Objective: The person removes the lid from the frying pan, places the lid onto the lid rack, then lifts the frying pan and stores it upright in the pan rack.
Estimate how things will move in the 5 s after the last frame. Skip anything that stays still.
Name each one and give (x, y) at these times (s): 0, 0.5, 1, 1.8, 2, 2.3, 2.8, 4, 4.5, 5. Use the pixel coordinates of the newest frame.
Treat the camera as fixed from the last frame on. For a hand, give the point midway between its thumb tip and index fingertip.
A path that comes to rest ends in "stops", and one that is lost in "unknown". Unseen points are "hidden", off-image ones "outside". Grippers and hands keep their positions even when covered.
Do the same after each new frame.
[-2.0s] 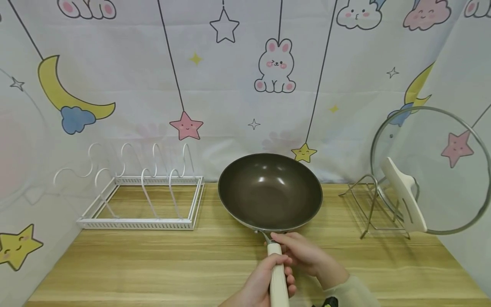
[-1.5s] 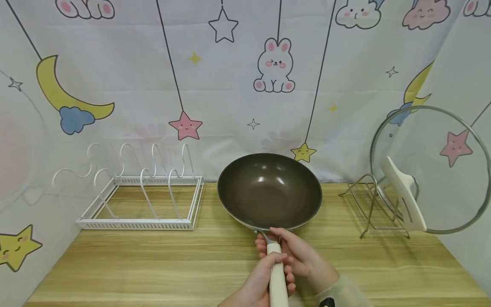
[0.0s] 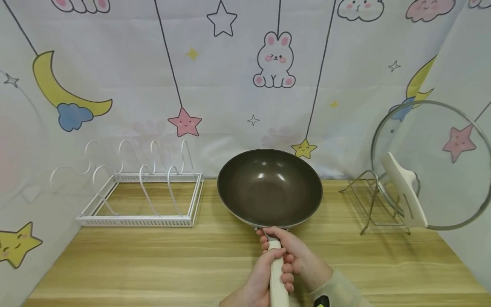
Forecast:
white frying pan with dark interior: (270, 192) (270, 192) (270, 192) (270, 193) (270, 192) (269, 193) (270, 193) (271, 187) (272, 184) (271, 178)

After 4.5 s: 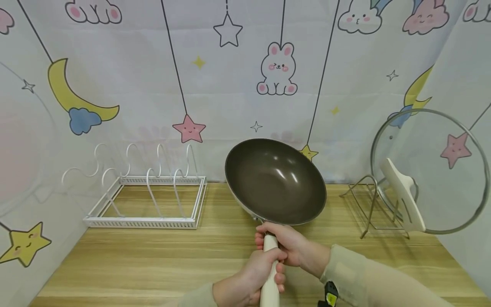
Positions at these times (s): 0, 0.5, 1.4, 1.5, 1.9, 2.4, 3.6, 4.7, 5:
white frying pan with dark interior: (275, 187) (274, 181) (273, 173) (272, 172) (272, 167) (272, 162) (271, 155) (268, 147) (268, 145)
left hand: (281, 255) (280, 253) (278, 245) (277, 244) (277, 239) (276, 235) (273, 233) (279, 235) (280, 240)
right hand: (253, 230) (252, 229) (249, 225) (249, 224) (248, 220) (248, 216) (250, 211) (252, 210) (252, 208)

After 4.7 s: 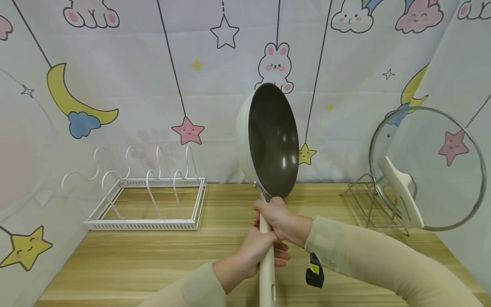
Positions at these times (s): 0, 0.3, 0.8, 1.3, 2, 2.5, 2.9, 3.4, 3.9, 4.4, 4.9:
white frying pan with dark interior: (267, 147) (267, 145) (269, 145) (269, 142) (265, 135) (260, 128) (259, 125) (255, 120) (254, 117) (249, 116) (244, 114)
left hand: (279, 234) (280, 240) (276, 239) (275, 236) (274, 232) (270, 228) (268, 227) (266, 224) (263, 222) (260, 221) (256, 220)
right hand: (252, 210) (252, 207) (251, 206) (251, 204) (249, 201) (246, 197) (245, 196) (242, 194) (240, 192) (237, 190) (233, 190)

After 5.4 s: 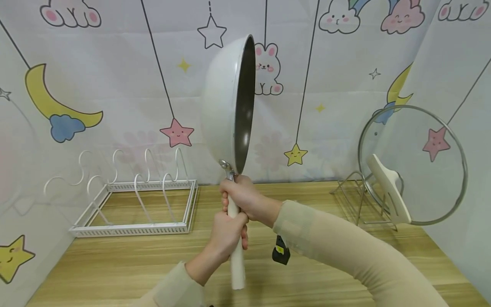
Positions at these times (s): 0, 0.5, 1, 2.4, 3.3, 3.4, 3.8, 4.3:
white frying pan with dark interior: (229, 112) (226, 111) (221, 110) (207, 110) (197, 109) (196, 109) (192, 108) (186, 108)
left hand: (242, 221) (238, 219) (234, 219) (225, 219) (219, 218) (218, 218) (215, 218) (211, 217)
right hand: (220, 192) (216, 190) (212, 191) (202, 193) (193, 193) (192, 193) (189, 192) (184, 192)

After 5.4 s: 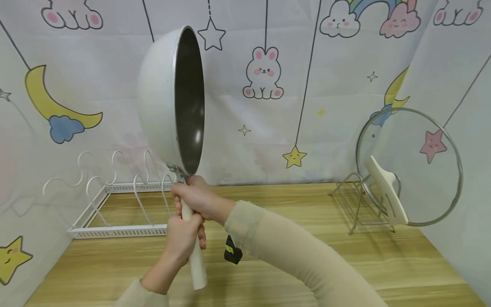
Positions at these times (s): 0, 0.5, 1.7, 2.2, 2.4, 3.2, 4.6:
white frying pan with dark interior: (173, 108) (167, 110) (153, 106) (149, 106) (148, 106) (138, 106) (123, 106)
left hand: (199, 219) (196, 221) (188, 219) (184, 220) (181, 220) (172, 222) (159, 225)
right hand: (172, 194) (168, 197) (157, 197) (153, 196) (151, 197) (144, 200) (128, 200)

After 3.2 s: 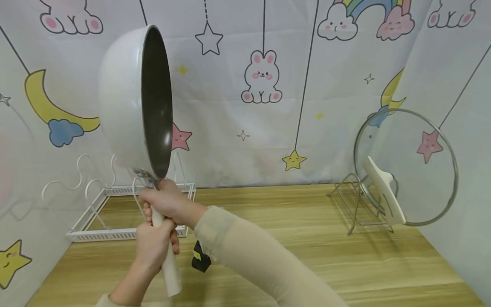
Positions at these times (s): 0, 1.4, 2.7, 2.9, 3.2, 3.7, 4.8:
white frying pan with dark interior: (137, 109) (122, 109) (111, 110) (110, 110) (106, 111) (104, 116) (114, 125)
left hand: (171, 224) (158, 227) (147, 226) (145, 226) (143, 228) (138, 231) (139, 236)
right hand: (143, 202) (127, 203) (116, 202) (115, 202) (112, 204) (107, 208) (109, 213)

